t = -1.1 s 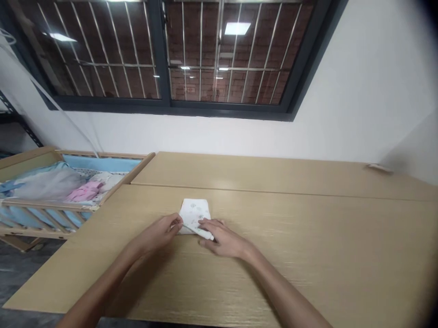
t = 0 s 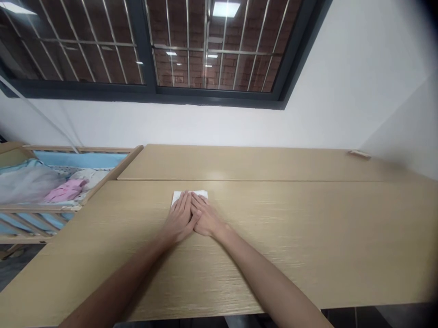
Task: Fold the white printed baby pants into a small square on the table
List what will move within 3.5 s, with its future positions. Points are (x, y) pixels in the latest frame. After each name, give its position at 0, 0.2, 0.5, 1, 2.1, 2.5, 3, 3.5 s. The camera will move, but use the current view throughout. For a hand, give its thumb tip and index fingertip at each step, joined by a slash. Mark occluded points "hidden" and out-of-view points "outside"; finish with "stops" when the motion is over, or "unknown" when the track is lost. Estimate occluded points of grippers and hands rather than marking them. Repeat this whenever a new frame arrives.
white printed baby pants: (190, 200) (190, 202) (190, 202) (196, 201) (197, 208) stops
left hand: (198, 211)/(192, 193) (195, 213)/(187, 194) (188, 213)/(188, 201) (183, 201)/(185, 199) (212, 245)/(214, 233) (214, 244)/(211, 218) (191, 209)/(182, 211) (190, 212)/(186, 215)
right hand: (190, 217)/(183, 199) (194, 214)/(192, 195) (200, 217)/(194, 195) (203, 199)/(204, 187) (180, 222)/(170, 215) (194, 197)/(190, 189) (198, 196)/(200, 194) (198, 198)/(200, 198)

